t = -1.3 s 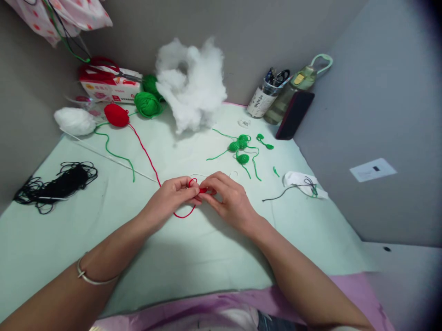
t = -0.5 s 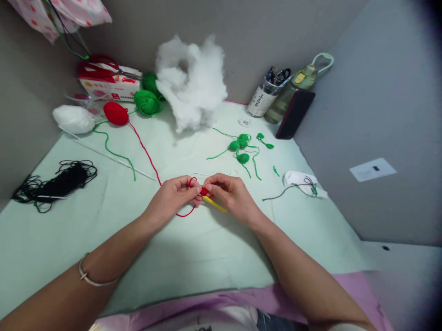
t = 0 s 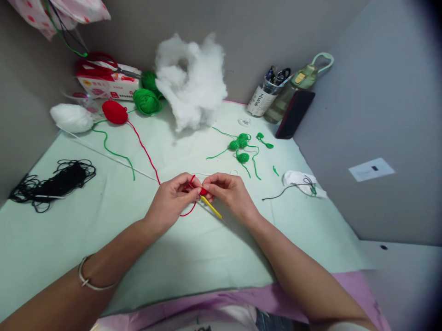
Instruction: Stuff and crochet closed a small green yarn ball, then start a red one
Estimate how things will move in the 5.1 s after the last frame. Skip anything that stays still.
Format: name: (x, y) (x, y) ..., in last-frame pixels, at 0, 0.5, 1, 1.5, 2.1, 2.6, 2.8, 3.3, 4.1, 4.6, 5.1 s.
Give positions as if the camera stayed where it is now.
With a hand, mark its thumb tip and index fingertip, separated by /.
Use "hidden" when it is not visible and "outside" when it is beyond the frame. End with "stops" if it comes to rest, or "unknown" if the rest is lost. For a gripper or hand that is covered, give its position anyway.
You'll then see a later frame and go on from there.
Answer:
left hand: (204, 189)/(199, 190) (205, 188)/(196, 187) (208, 189)/(195, 186) (204, 188)/(196, 184) (206, 189)/(200, 182) (208, 192)/(206, 183) (205, 189)/(205, 180) (206, 188)/(202, 181) stops

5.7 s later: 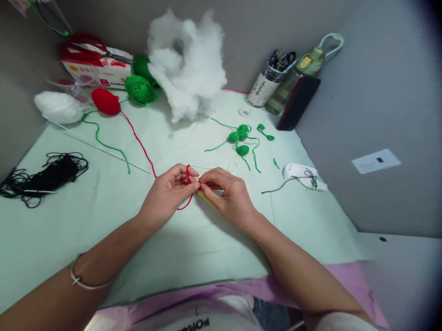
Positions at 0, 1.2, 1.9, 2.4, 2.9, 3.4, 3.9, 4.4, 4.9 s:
yellow crochet hook: (205, 198) (208, 205) (211, 206) (204, 199) (198, 193) (216, 199) (213, 197) stops
left hand: (205, 183)/(197, 178) (201, 180)/(196, 176) (202, 190)/(206, 190) (199, 178)/(202, 183) (203, 182)/(197, 185) (203, 186)/(200, 189) (198, 185)/(197, 187) (202, 180)/(195, 183) (206, 186)/(196, 183)
right hand: (203, 185)/(200, 190) (200, 185)/(198, 183) (205, 176)/(212, 175) (204, 187)/(195, 191) (205, 184)/(203, 185) (202, 182)/(205, 176) (203, 180)/(203, 175) (209, 176)/(204, 174) (207, 182)/(201, 187)

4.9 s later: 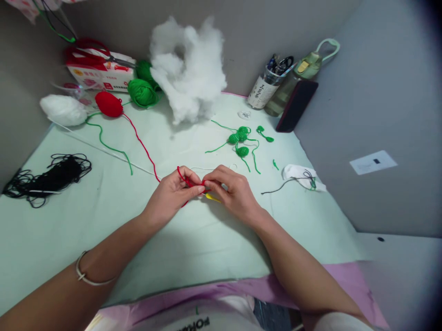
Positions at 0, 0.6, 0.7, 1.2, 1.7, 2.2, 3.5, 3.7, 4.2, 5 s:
yellow crochet hook: (213, 198) hidden hidden hidden (211, 166) hidden (218, 169) (217, 168) (216, 170) hidden
left hand: (207, 186)/(197, 183) (202, 181)/(206, 191) (201, 177)/(201, 191) (203, 185)/(197, 188) (202, 185)/(199, 189) (201, 186)/(201, 194) (203, 183)/(195, 191) (203, 183)/(196, 192) (204, 183)/(200, 192) (202, 187)/(195, 192)

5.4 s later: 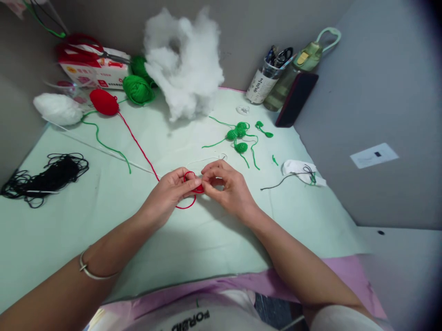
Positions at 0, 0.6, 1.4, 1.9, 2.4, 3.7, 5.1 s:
small red crochet piece: (199, 188) (199, 185) (167, 160) (188, 238) (192, 246) (267, 291) (241, 259)
yellow crochet hook: hidden (198, 162) (210, 164) (259, 238) (243, 246) (320, 287) (280, 249)
left hand: (205, 179)/(195, 183) (202, 181)/(191, 180) (179, 164)/(162, 163) (205, 244)/(202, 238) (210, 256)/(206, 259) (238, 277)/(250, 258) (229, 261)/(229, 226)
right hand: (202, 184)/(204, 188) (208, 181)/(209, 184) (210, 184)/(206, 195) (233, 235)/(212, 230) (203, 239)/(192, 235) (267, 283)/(272, 277) (245, 260)/(251, 251)

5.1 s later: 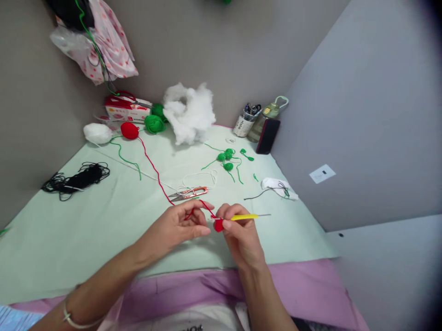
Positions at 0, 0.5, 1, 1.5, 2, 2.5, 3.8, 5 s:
small red crochet piece: (219, 225) (233, 243) (242, 235) (235, 233) (227, 232) (226, 232) (205, 225) (210, 230)
yellow crochet hook: (243, 217) (256, 224) (262, 221) (255, 219) (247, 216) (245, 218) (226, 213) (235, 214)
white yarn strand: (193, 178) (214, 179) (200, 160) (167, 109) (157, 102) (147, 97) (165, 175) (169, 184)
left hand: (212, 229)/(214, 211) (212, 178)/(214, 182) (203, 148)/(202, 151) (159, 47)/(154, 43) (142, 18)/(138, 20) outside (194, 209)/(198, 185) (181, 189)/(178, 217)
right hand: (221, 223)/(227, 223) (236, 240)/(241, 239) (246, 231)/(249, 231) (238, 229)/(240, 229) (229, 226)/(232, 226) (227, 225)/(229, 226) (204, 217)/(205, 221) (212, 222)/(212, 222)

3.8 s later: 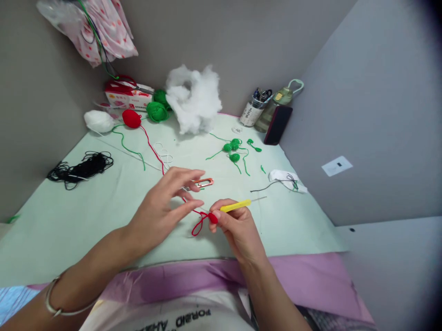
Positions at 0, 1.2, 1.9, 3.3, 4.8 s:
small red crochet piece: (213, 218) (219, 223) (205, 228) (207, 207) (213, 212)
yellow crochet hook: (235, 206) (246, 208) (226, 206) (232, 232) (250, 233)
white yarn strand: (170, 165) (173, 175) (188, 185) (190, 187) (191, 188)
left hand: (200, 202)/(204, 177) (187, 180)/(185, 209) (202, 203)/(208, 207) (213, 207)/(209, 185) (213, 208)/(218, 192)
right hand: (211, 210)/(212, 213) (221, 215)/(220, 215) (200, 213)/(202, 218) (215, 212)/(210, 208) (222, 216)/(218, 209)

